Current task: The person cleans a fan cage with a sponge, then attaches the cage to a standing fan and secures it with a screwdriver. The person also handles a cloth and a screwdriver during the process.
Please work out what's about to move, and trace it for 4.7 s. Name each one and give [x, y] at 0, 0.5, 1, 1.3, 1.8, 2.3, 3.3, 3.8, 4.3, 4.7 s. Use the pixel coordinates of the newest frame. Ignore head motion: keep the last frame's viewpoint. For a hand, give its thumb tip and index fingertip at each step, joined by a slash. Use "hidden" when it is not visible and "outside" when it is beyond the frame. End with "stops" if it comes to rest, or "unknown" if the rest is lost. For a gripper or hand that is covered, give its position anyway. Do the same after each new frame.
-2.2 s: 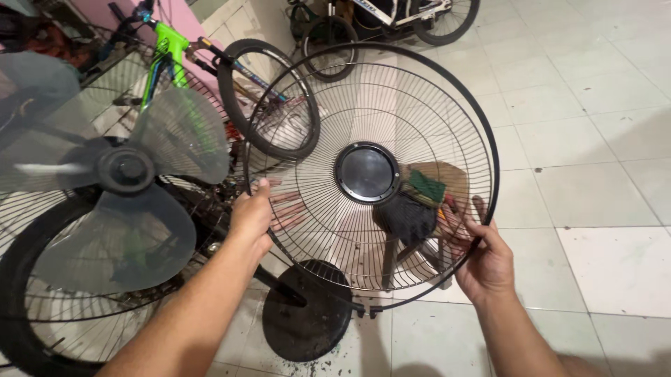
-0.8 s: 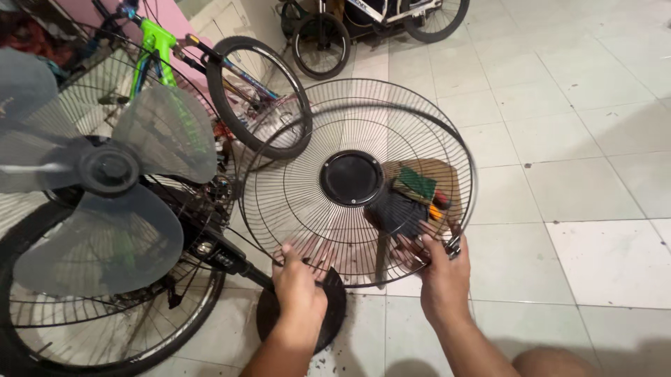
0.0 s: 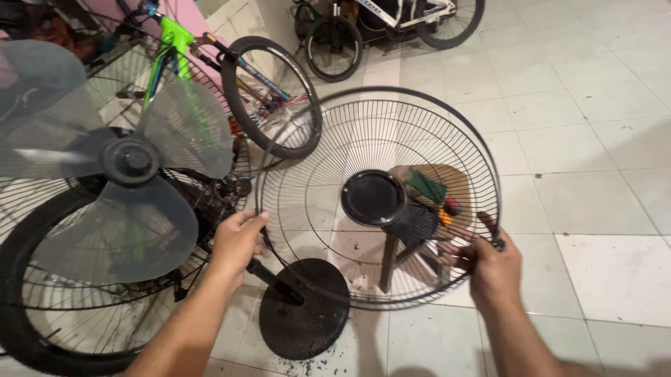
black wire front fan cage: [374, 198] [368, 208] [364, 218] [360, 224] [351, 234] [356, 232] [349, 234] [334, 219] [336, 228] [340, 228]
black plastic fan rim ring: [379, 197] [375, 208] [372, 212] [367, 220] [357, 232] [370, 224] [353, 244] [334, 238] stops
left hand: [265, 214]/[264, 215] [263, 229]/[266, 231] [259, 232]/[252, 211] [253, 228]/[240, 219] [239, 208]/[246, 215] [252, 183]/[246, 181] [242, 216]/[243, 212] [222, 222]/[222, 218] [226, 236]/[226, 233] [231, 237]/[230, 232]
right hand: [474, 239]/[477, 214] [476, 238]/[472, 212] [474, 240]/[466, 214] [473, 240]/[463, 223] [470, 241]/[466, 234] [475, 238]/[470, 231] [471, 219]/[465, 210] [471, 228]/[455, 227] [474, 221]/[469, 222] [474, 220]/[468, 216]

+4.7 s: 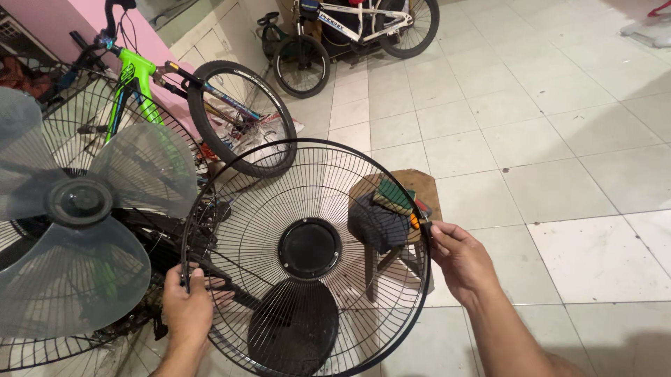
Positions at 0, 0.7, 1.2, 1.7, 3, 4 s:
black wire front fan cage: [309, 249] [316, 269] [318, 266] [330, 249] [378, 220] [343, 180]
black plastic fan rim ring: [306, 260] [315, 276] [318, 273] [334, 265] [392, 219] [358, 191]
left hand: [200, 269]/[199, 265] [212, 297]/[218, 293] [219, 293]/[221, 286] [253, 308]/[263, 300] [324, 261]/[307, 251] [272, 217]/[262, 215]
right hand: [436, 228]/[431, 225] [411, 247]/[414, 229] [417, 238]/[417, 229] [435, 228]/[431, 220] [470, 235]/[478, 229] unknown

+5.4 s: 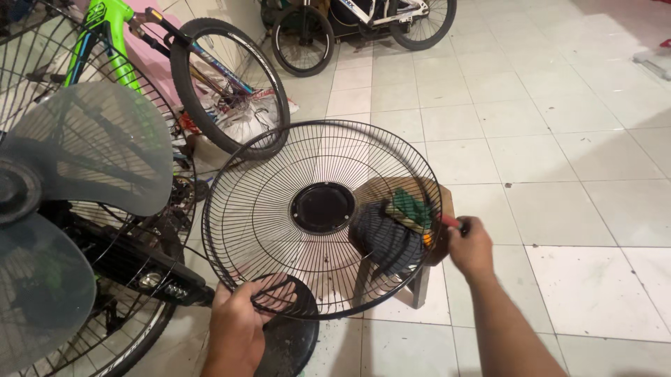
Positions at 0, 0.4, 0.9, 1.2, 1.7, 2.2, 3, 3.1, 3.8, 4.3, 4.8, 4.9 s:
black wire front fan cage: [323, 210] [318, 237] [301, 257] [298, 253] [307, 260] [324, 271] [344, 328] [344, 333] [331, 332] [283, 371] [309, 350] [305, 347]
black plastic fan rim ring: [323, 220] [316, 253] [298, 273] [294, 272] [301, 275] [318, 265] [332, 315] [334, 320] [288, 328] [247, 336] [243, 360] [240, 361]
red-handled screwdriver: [448, 221] [513, 210] [549, 249] [529, 301] [452, 316] [465, 322] [402, 295] [392, 308] [403, 336] [360, 311] [353, 320] [354, 320]
left hand: [256, 283]/[256, 275] [247, 316]/[244, 301] [228, 336]/[245, 330] [217, 332]/[241, 327] [203, 324]/[241, 329] [234, 348]/[228, 336] [361, 339]/[353, 311] [370, 328]/[359, 304] [297, 332]/[302, 322] [235, 356]/[250, 347] outside/[191, 343] [138, 371]/[173, 331]
right hand: [453, 227]/[462, 220] [558, 215]/[549, 216] [612, 258]/[587, 251] [546, 262]/[533, 266] [451, 235]/[415, 260] [440, 260]/[436, 243] [386, 308]/[395, 274] [374, 316]/[384, 281] [363, 318]/[358, 290] [335, 312]/[329, 260] [342, 302]/[356, 302] [350, 302]/[367, 300]

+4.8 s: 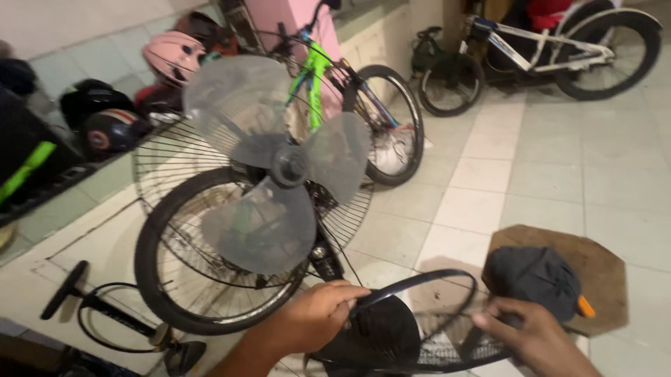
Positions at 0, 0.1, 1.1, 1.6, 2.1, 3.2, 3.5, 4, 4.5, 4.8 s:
black wire front fan cage: [430, 346] [425, 343] hidden hidden hidden [433, 326] [449, 299] [557, 255] [649, 244] [555, 238]
black plastic fan rim ring: [398, 317] [393, 319] [268, 180] [254, 171] [256, 166] [253, 173] [234, 178] [257, 164] [283, 173] [249, 175]
red-handled screwdriver: [477, 337] [477, 338] hidden hidden hidden [474, 326] [598, 338] outside outside [640, 255]
left hand: [351, 307]/[364, 292] [332, 296]/[351, 281] [214, 52]/[236, 36] [209, 48]/[217, 33] [220, 55]/[215, 51] [214, 63]/[190, 65] [215, 56]/[191, 58] [227, 66]/[208, 74] [241, 72]/[225, 73] [244, 67]/[227, 64]

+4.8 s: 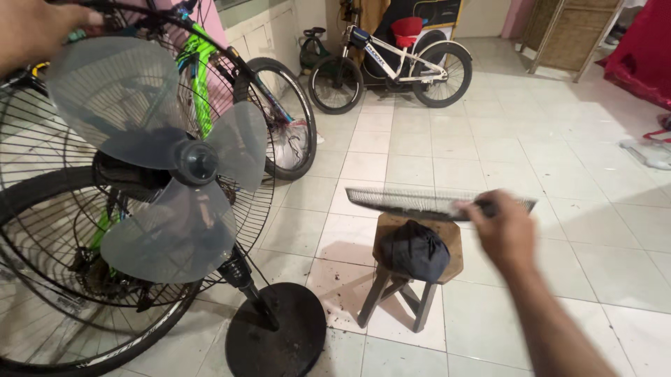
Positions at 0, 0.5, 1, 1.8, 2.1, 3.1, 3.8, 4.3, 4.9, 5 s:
black wire front fan cage: [438, 205] [430, 217] [426, 222] [432, 224] stops
black plastic fan rim ring: [131, 168] [142, 153] [154, 158] [140, 168] [182, 216] [310, 340] [341, 348] [362, 354] [351, 357] [348, 354]
red-handled screwdriver: [489, 210] hidden hidden hidden hidden [424, 296] [421, 295] [445, 323] [434, 326] [433, 325]
left hand: [111, 28]/[83, 21] [102, 18]/[68, 6] [111, 28]/[83, 18] [89, 33]/[66, 22] [163, 115]/[178, 131] [317, 289]/[329, 287] [313, 282]/[326, 280] [315, 276]/[335, 267] [312, 277]/[322, 268] [311, 278]/[321, 268]
right hand: [461, 207]/[481, 206] [419, 258]/[434, 252] [408, 233]/[419, 228] [120, 67]/[107, 8] [194, 104]/[179, 75] [472, 258]/[465, 250] [462, 286]/[444, 296] [494, 325]/[480, 322] [477, 336]/[471, 326] [472, 339]/[468, 327]

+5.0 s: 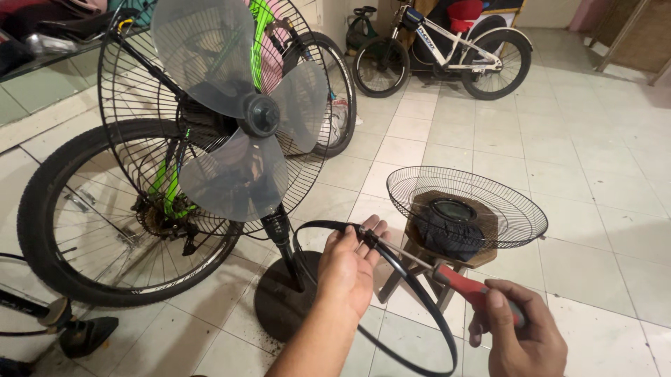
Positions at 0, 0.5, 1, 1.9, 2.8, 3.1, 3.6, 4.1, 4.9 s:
black plastic fan rim ring: [375, 297] [370, 268] [366, 277] stops
left hand: [350, 227]/[358, 222] [348, 231]/[354, 227] [351, 235]/[353, 229] [355, 235]/[361, 226] [354, 240]/[359, 229] [354, 241]/[359, 230] [350, 239]/[356, 230] stops
right hand: [494, 295]/[491, 287] [476, 304]/[485, 282] [488, 293]/[485, 280] [489, 297]/[478, 288] [488, 309]/[488, 289] [495, 301]/[490, 285] [489, 300]/[487, 282] [484, 302]/[484, 281] [485, 296]/[483, 279]

